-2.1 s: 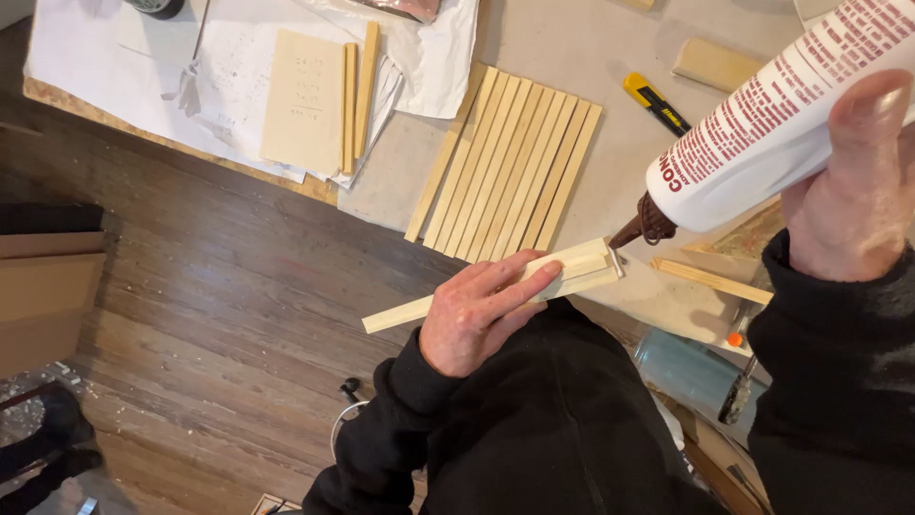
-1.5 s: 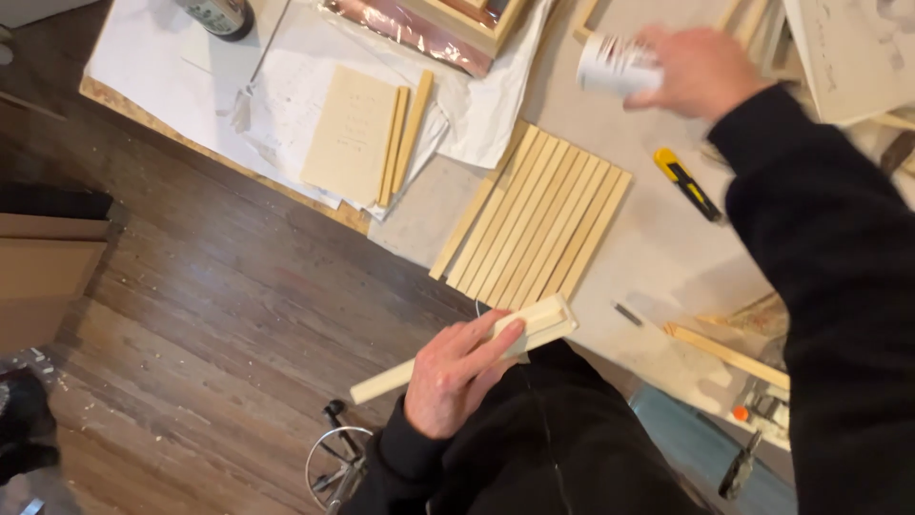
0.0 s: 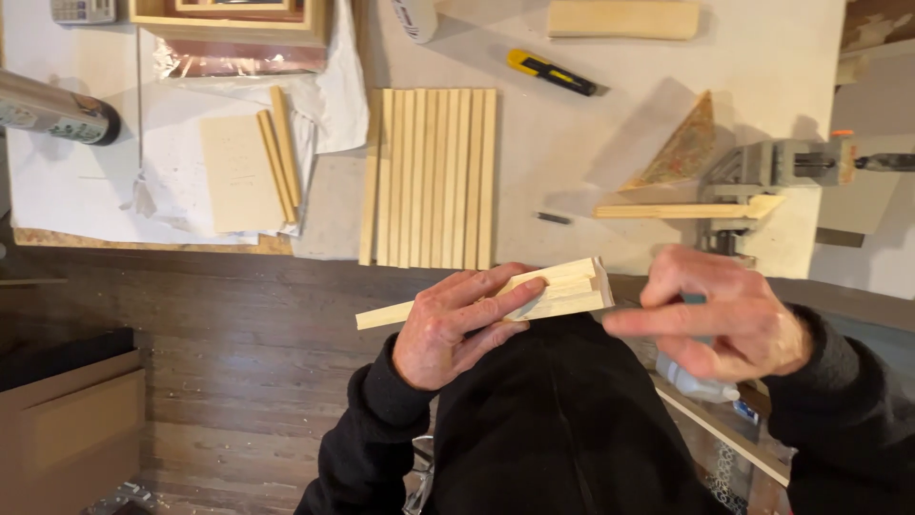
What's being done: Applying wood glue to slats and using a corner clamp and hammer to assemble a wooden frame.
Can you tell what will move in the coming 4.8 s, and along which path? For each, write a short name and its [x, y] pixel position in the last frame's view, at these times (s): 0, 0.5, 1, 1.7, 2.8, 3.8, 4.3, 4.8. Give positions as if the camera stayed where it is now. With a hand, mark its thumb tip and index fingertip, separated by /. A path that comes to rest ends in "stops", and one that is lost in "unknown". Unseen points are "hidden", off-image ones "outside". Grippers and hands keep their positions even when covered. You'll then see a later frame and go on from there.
long wooden slat: [480, 298] [607, 324] [646, 323] [640, 321] [656, 322] [727, 352] [805, 149] [758, 100]
short wooden slat: [536, 306] [651, 334] [681, 332] [682, 322] [663, 319] [739, 395] [733, 243] [657, 200]
left hand: [519, 331]/[539, 280] [641, 363]/[674, 315] [679, 362]/[712, 311] [673, 343]/[717, 298] [681, 339]/[708, 297] [762, 400]/[802, 395] [742, 254]/[783, 230] [694, 207]/[689, 193]
right hand: [663, 323]/[618, 311] [787, 299]/[757, 274] [871, 370]/[821, 358] [850, 340]/[829, 302] [759, 298]/[726, 278] [719, 328]/[681, 302] [808, 157]/[814, 133] [758, 84]/[772, 56]

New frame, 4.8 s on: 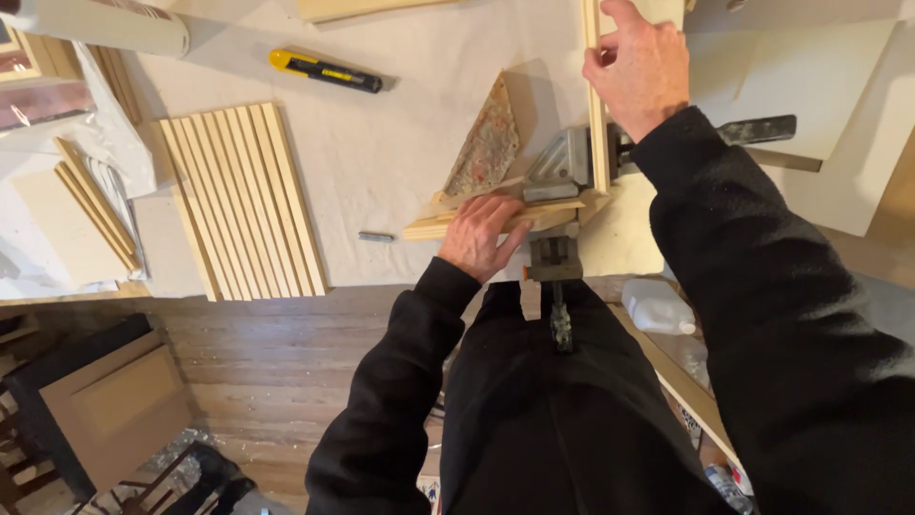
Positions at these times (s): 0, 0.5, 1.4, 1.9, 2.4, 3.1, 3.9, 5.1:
long wooden slat: [595, 72] [592, 63] [602, 54] [604, 53] [596, 70] [596, 77] [595, 81] [600, 69]
short wooden slat: [500, 213] [506, 206] [506, 206] [506, 206] [501, 206] [503, 211] [511, 207] [518, 199]
paint-stained triangular plate: [488, 146] [495, 134] [572, 145] [570, 146] [561, 159] [562, 167] [558, 163] [565, 143]
left hand: [524, 227]/[518, 211] [468, 159]/[459, 123] [542, 164]/[547, 125] [533, 173]/[530, 133] [461, 236]/[484, 204] [462, 240]/[486, 206] [469, 239]/[487, 219] [550, 229]/[546, 217]
right hand: [591, 49]/[599, 9] [596, 66]/[621, 18] [605, 69]/[619, 23] [614, 63]/[625, 19] [560, 195]/[535, 141] [567, 212]/[533, 170] [565, 192]/[541, 143] [563, 333]/[576, 311]

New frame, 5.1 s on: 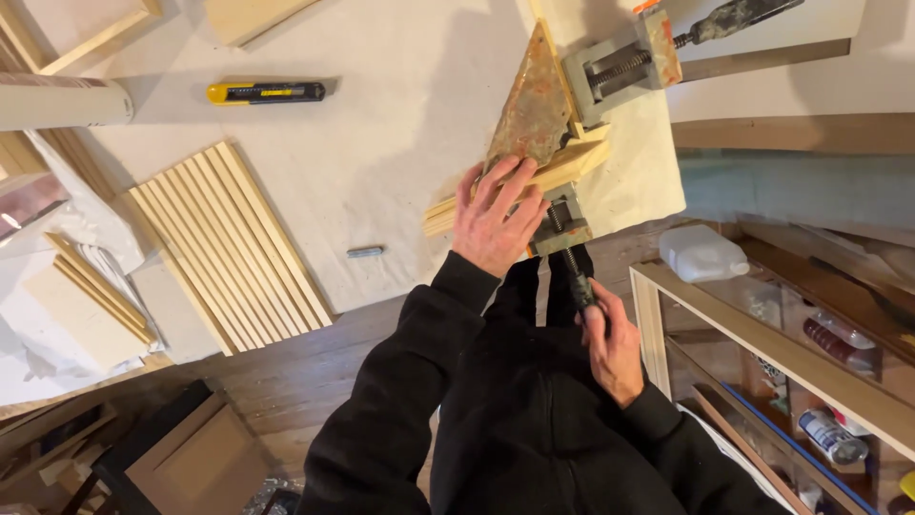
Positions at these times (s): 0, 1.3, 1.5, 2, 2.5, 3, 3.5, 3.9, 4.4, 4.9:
long wooden slat: [542, 24] [542, 24] [542, 24] [529, 34] [525, 28] [522, 38] stops
short wooden slat: [503, 182] [503, 177] [505, 176] [491, 203] stops
paint-stained triangular plate: [533, 110] [534, 108] [536, 107] [528, 133] stops
gray metal corner clamp: [575, 126] [575, 126] [575, 126] [575, 126] [575, 126] [573, 139] [575, 139] [575, 144] stops
left hand: [541, 205]/[533, 195] [541, 199]/[530, 192] [543, 201]/[534, 191] [564, 220]/[568, 160] [563, 211]/[566, 160] [560, 211]/[563, 159] [562, 215]/[566, 165] [563, 212]/[567, 164] stops
right hand: [586, 310]/[595, 284] [596, 288]/[562, 307] [602, 287]/[593, 295] [521, 18]/[525, 2] [520, 25]/outside [731, 92]/[718, 56] [729, 62]/[718, 45] [734, 72]/[715, 51] [726, 45]/[733, 76] [689, 81]/[717, 77]

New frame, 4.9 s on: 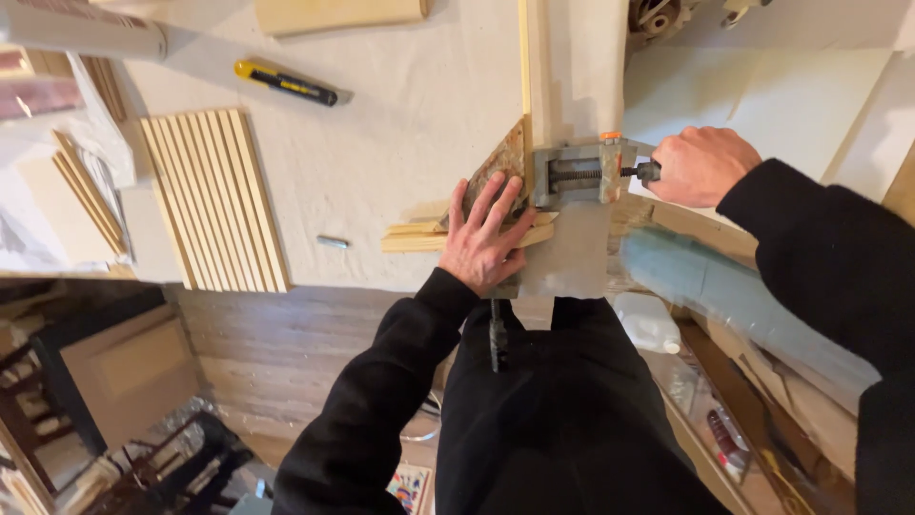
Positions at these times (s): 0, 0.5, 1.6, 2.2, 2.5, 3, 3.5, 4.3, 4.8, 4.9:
long wooden slat: [525, 83] [525, 83] [525, 83] [525, 83] [525, 83] [525, 83] [525, 83] [515, 116] stops
short wooden slat: [460, 225] hidden hidden [454, 235] [450, 240] [446, 242] [441, 243] [440, 246] [446, 262] [445, 260]
paint-stained triangular plate: [502, 175] [518, 159] [506, 194] [496, 210] stops
gray metal corner clamp: [538, 197] [534, 225] stops
left hand: [514, 247]/[533, 211] [522, 232]/[542, 194] [511, 253]/[532, 211] [403, 244]/[419, 231] [403, 247]/[419, 231] [402, 247]/[418, 235] [399, 250]/[413, 236] [405, 255]/[418, 233] [467, 273]/[514, 250] [467, 272]/[513, 248]
right hand: [656, 174]/[681, 178] [589, 297]/[588, 286] [465, 286]/[537, 257] [466, 287]/[525, 252] [467, 291]/[517, 259] [466, 296]/[516, 266] [495, 280]/[538, 273] [521, 250]/[532, 251] stops

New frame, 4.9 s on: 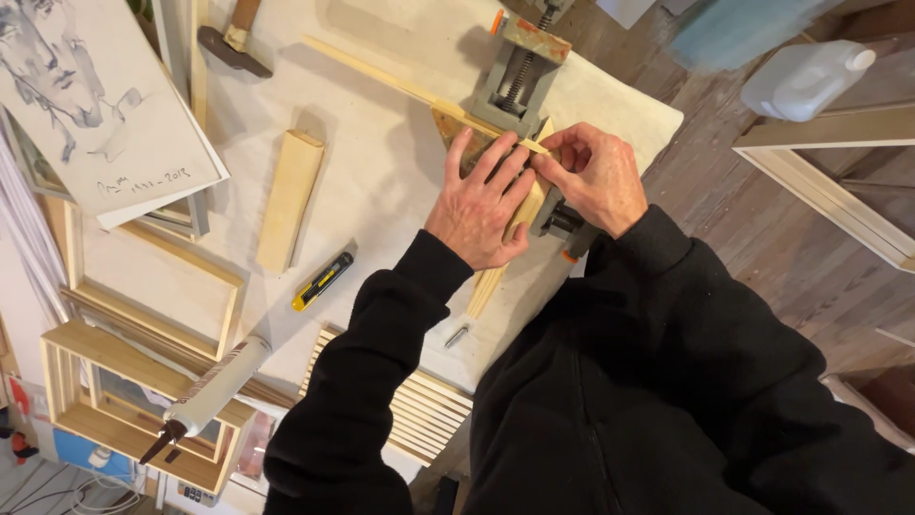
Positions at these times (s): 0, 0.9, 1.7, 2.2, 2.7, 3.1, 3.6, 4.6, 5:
long wooden slat: [425, 96] [405, 95] stops
short wooden slat: [503, 236] [473, 229] stops
paint-stained triangular plate: [478, 166] [478, 175] [464, 170] [469, 176] [463, 123] [416, 185] stops
gray metal corner clamp: [516, 142] [516, 142] [501, 150] [508, 152] [508, 106] [448, 150] stops
small strip of metal nails: [456, 336] [456, 336] [456, 336] [456, 336] [437, 328] [425, 322] [488, 343] [516, 402] [521, 403]
left hand: [519, 226]/[526, 170] [524, 231]/[527, 181] [511, 228]/[514, 179] [514, 229]/[518, 181] [497, 209]/[496, 163] [438, 331]/[410, 317] [488, 352]/[478, 337] [514, 420]/[517, 406] [519, 404]/[522, 396]
right hand: [538, 161]/[551, 150] [621, 188]/[605, 174] [646, 248]/[635, 267] [610, 272]/[635, 273] [611, 261]/[623, 243] [651, 186]/[652, 186] [498, 371]/[464, 361] [533, 390]/[516, 388] [535, 395]/[516, 391]

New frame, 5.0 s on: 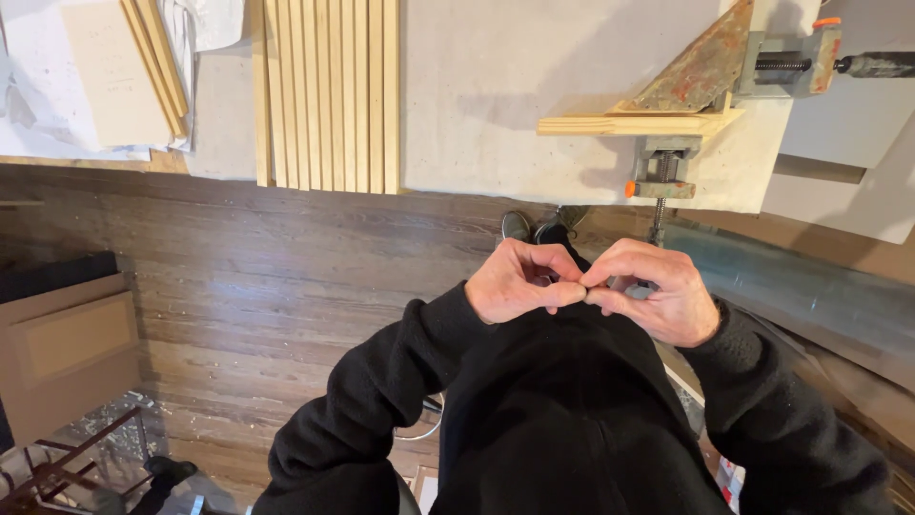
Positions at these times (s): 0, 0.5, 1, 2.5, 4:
small strip of metal nails: [583, 292] [597, 292] [503, 173] [500, 153] [500, 153]
single small metal nail: hidden [607, 292] [675, 245] hidden hidden
left hand: [578, 291]/[577, 289] [591, 299]/[600, 299] [524, 185]/[525, 167] [712, 155]/[718, 141] [701, 136]/[705, 129]
right hand: [594, 299]/[592, 281] [608, 292]/[608, 287] [683, 242]/[676, 251] outside [818, 247]/[830, 215]

